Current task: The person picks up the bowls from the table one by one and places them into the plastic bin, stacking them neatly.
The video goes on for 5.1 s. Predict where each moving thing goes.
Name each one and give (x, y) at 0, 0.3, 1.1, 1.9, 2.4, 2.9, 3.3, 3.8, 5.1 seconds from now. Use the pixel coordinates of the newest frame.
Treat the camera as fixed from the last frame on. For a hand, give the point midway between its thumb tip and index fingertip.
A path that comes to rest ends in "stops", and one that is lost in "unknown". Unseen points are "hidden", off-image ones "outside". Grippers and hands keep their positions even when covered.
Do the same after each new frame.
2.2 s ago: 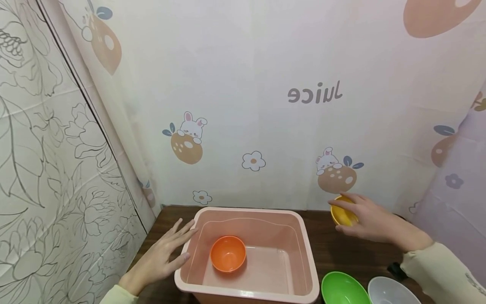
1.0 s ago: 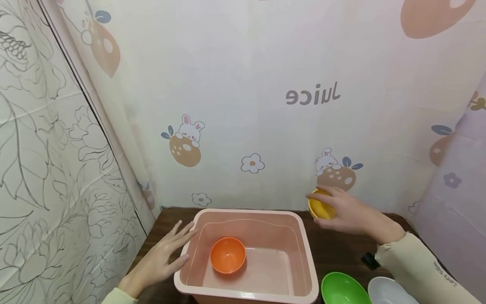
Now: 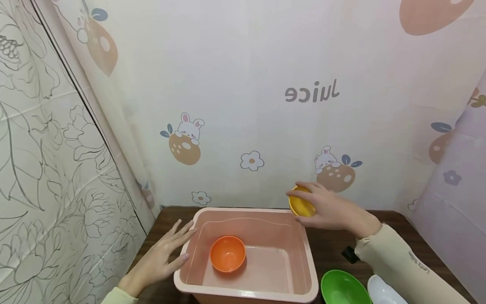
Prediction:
yellow bowl: (303, 203) (295, 204) (280, 212) (271, 219) (266, 221) (261, 222) (255, 225) (251, 228) (234, 238)
right hand: (299, 208) (292, 209) (276, 220) (267, 227) (261, 230) (256, 232) (251, 236) (246, 239) (228, 251)

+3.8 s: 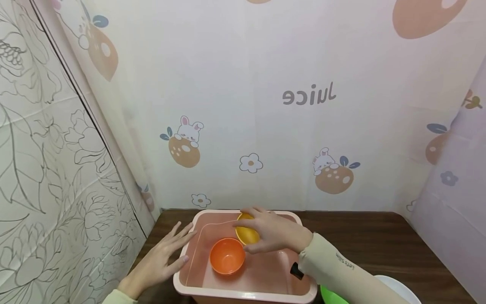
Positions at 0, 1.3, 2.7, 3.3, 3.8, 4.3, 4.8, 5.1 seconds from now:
yellow bowl: (249, 229) (233, 240) (225, 249) (226, 252) stops
right hand: (244, 240) (227, 252) (219, 262) (219, 267) (219, 267) (220, 270) stops

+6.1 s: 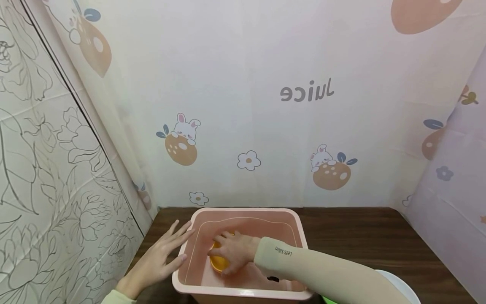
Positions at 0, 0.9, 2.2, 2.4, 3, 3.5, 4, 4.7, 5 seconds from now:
right hand: (219, 267) (221, 268) (222, 270) (223, 265) (235, 250) (261, 235) (292, 226) (331, 229) (336, 235)

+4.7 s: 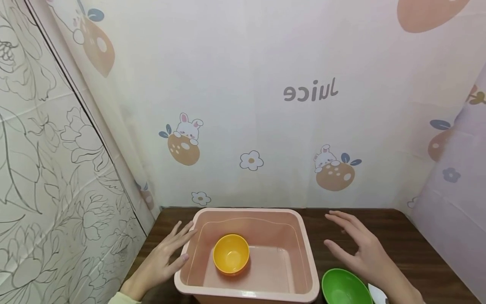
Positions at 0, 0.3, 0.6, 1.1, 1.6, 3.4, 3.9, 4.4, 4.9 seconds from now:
right hand: (335, 231) (340, 236) (337, 247) (332, 264) (328, 282) (328, 294) stops

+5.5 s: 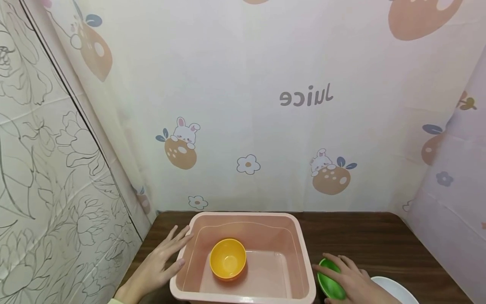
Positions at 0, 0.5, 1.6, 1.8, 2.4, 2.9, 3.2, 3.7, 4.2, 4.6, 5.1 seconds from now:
green bowl: (337, 280) (336, 268) (336, 242) (336, 240) (334, 230) (327, 222) (320, 216) (307, 209) (296, 207) (288, 208) (280, 210)
right hand: (325, 287) (323, 276) (327, 251) (328, 247) (326, 237) (318, 230) (312, 223) (299, 216) (289, 214) (281, 215) (272, 218)

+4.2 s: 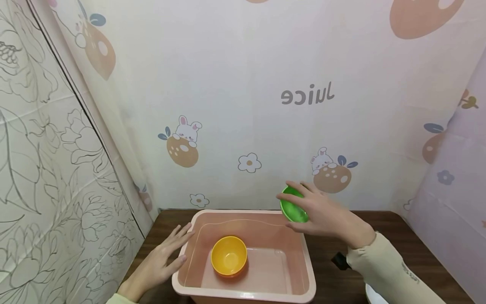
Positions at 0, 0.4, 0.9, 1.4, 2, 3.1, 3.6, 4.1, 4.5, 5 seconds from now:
green bowl: (297, 205) (288, 205) (281, 207) (267, 209) (254, 214) (241, 232) (239, 235) (239, 235) (235, 238) (231, 243)
right hand: (290, 212) (281, 212) (273, 215) (260, 217) (247, 224) (233, 244) (232, 250) (233, 251) (229, 254) (224, 259)

